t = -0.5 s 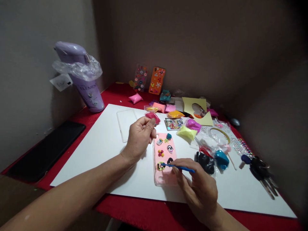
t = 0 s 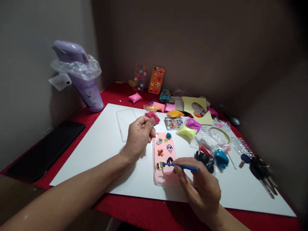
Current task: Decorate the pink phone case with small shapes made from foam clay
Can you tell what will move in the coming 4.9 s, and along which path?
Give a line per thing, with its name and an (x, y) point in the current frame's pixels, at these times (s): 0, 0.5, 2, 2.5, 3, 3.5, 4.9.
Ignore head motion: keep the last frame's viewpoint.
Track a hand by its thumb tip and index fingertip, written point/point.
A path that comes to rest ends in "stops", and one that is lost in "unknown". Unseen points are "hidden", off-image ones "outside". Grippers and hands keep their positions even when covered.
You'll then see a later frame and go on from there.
blue plastic sculpting tool: (181, 166) (180, 167) (179, 167) (179, 167) (188, 167) (189, 152) hidden
left hand: (156, 117)/(154, 126) (156, 117)/(154, 127) (156, 117)/(154, 126) (156, 117)/(154, 126) (156, 116)/(153, 125) (166, 129)/(163, 126) (178, 133)/(168, 147)
right hand: (180, 171)/(178, 166) (178, 171)/(176, 166) (178, 172)/(177, 167) (177, 171)/(176, 166) (183, 172)/(185, 166) (188, 152)/(184, 150) (176, 141)/(172, 145)

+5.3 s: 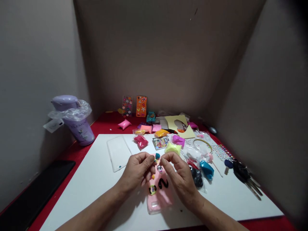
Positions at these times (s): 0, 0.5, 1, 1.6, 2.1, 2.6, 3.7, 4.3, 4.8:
left hand: (157, 155)/(155, 166) (150, 150)/(150, 160) (149, 149)/(149, 159) (148, 149)/(149, 159) (148, 150)/(149, 160) (148, 150)/(149, 160) (149, 150)/(149, 159) (149, 150)/(149, 160) (153, 156)/(151, 163)
right hand: (165, 160)/(164, 165) (160, 170)/(159, 174) (159, 181)/(158, 186) (157, 187)/(156, 193) (159, 191)/(153, 195) (159, 192)/(152, 197) (157, 192)/(153, 196) (161, 187)/(159, 191) (164, 180)/(160, 181)

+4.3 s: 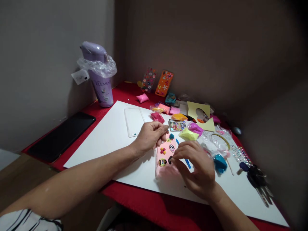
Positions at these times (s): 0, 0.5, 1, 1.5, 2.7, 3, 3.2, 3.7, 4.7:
left hand: (169, 125)/(167, 134) (174, 131)/(170, 137) (179, 135)/(171, 145) (181, 138)/(172, 149) (179, 131)/(171, 140) (173, 127)/(168, 135) stops
right hand: (176, 160)/(175, 162) (180, 155)/(179, 154) (181, 147)/(181, 143) (180, 147)/(178, 146) (187, 146)/(181, 150) (178, 151)/(175, 150) (172, 153)/(171, 158) (170, 158)/(169, 159) (169, 160)/(166, 162)

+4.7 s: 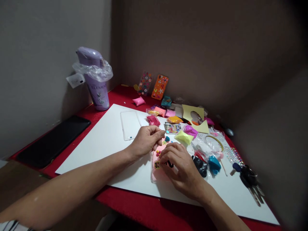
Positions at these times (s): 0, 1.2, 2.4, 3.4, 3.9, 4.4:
blue plastic sculpting tool: (175, 142) (175, 142) (187, 151) (179, 165) (175, 166) (175, 166)
right hand: (164, 163)/(161, 165) (202, 150)/(200, 148) (188, 152)/(180, 145) (171, 165)/(168, 169) (168, 168)/(166, 170) (169, 169)/(166, 170)

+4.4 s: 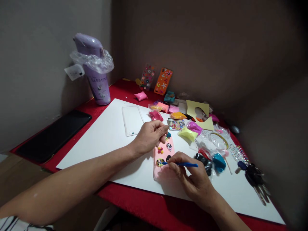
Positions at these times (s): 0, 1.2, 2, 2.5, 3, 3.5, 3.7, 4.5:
blue plastic sculpting tool: (181, 164) (179, 165) (179, 166) (194, 153) (180, 150) (178, 146) stops
left hand: (170, 125)/(166, 134) (170, 125)/(166, 134) (171, 125)/(166, 134) (166, 126)/(166, 131) (176, 132)/(169, 138) (180, 133)/(170, 148) (181, 136)/(171, 153) (183, 143)/(172, 156)
right hand: (173, 166)/(169, 168) (172, 166)/(169, 168) (172, 166)/(168, 168) (188, 151)/(183, 147) (188, 147)/(181, 141) (183, 152)/(179, 145) (181, 152)/(179, 146) (181, 153)/(178, 152)

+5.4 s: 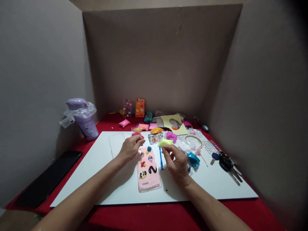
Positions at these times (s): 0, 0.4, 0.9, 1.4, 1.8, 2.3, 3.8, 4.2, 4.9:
bag of teal foam clay: (193, 160) (193, 160) (192, 158) (193, 156) (192, 155) (190, 155) (189, 154) stops
left hand: (144, 140)/(143, 145) (147, 139)/(147, 144) (185, 155)/(191, 157) (189, 154)/(194, 155) (190, 154)/(194, 153) (190, 155)/(187, 151) (183, 152)/(186, 153) (189, 149)/(190, 150) (189, 149)/(186, 151)
right hand: (165, 150)/(163, 150) (177, 141)/(174, 140) (194, 155)/(195, 151) (200, 159)/(197, 156) (196, 158)/(192, 155) (192, 158)/(188, 154) (190, 158)/(186, 153) stops

